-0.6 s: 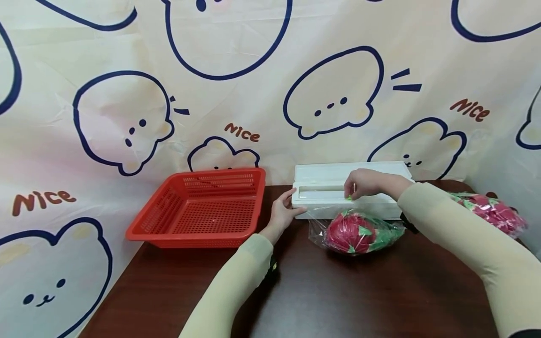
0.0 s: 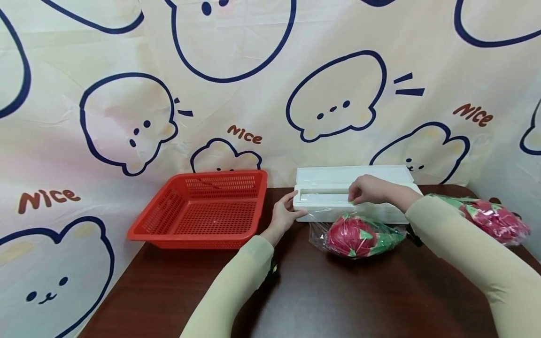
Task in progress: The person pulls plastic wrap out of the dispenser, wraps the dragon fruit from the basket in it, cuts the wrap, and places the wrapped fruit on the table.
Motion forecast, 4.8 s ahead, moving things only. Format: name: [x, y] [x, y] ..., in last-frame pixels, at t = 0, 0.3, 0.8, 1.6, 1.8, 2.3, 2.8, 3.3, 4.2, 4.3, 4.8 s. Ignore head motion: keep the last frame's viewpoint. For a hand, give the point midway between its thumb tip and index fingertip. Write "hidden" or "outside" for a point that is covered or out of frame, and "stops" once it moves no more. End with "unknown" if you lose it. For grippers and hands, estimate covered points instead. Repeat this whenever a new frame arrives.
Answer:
small green slide cutter: [352, 202] [355, 202] [372, 201] [389, 201] [391, 202] [401, 201] [419, 202] stops
right hand: [346, 204] [350, 205] [364, 204] [384, 205] [386, 205] [395, 204] [413, 204] [412, 204] [410, 200] stops

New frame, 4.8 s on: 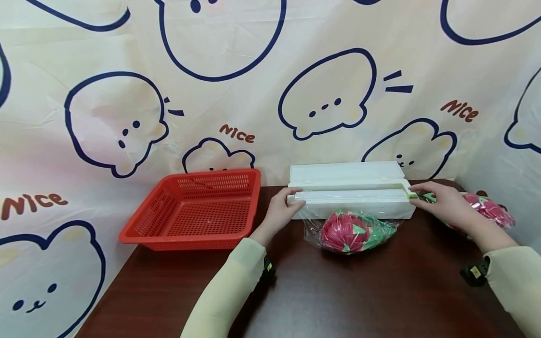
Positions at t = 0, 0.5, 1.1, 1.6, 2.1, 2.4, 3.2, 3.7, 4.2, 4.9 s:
left hand: [298, 195] [302, 206] [308, 214] [324, 226] [329, 230] [328, 227] [332, 216] [332, 218] [329, 221] [331, 227]
right hand: [403, 194] [394, 203] [394, 211] [375, 223] [372, 229] [371, 226] [367, 223] [365, 225] [349, 206] [348, 214]

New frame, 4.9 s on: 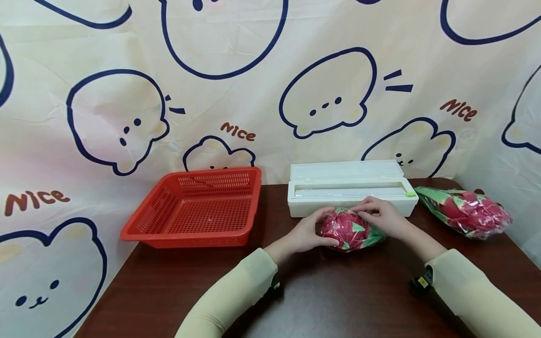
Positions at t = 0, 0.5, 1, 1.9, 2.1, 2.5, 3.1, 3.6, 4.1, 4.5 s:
left hand: [331, 225] [333, 224] [333, 225] [311, 235] [314, 231] [318, 230] [317, 234] [326, 229] stops
right hand: [348, 212] [347, 216] [346, 219] [359, 225] [359, 225] [359, 224] [359, 225] [380, 228] [378, 233] [379, 236]

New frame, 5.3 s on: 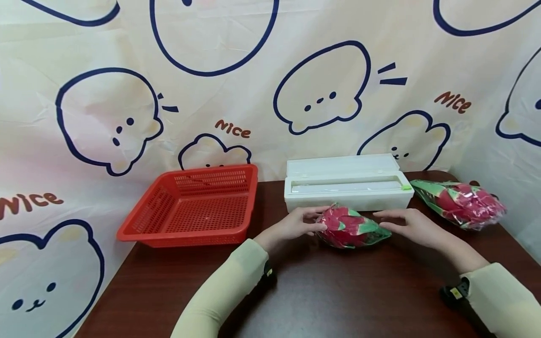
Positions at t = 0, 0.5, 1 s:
right hand: [372, 222] [365, 223] [362, 216]

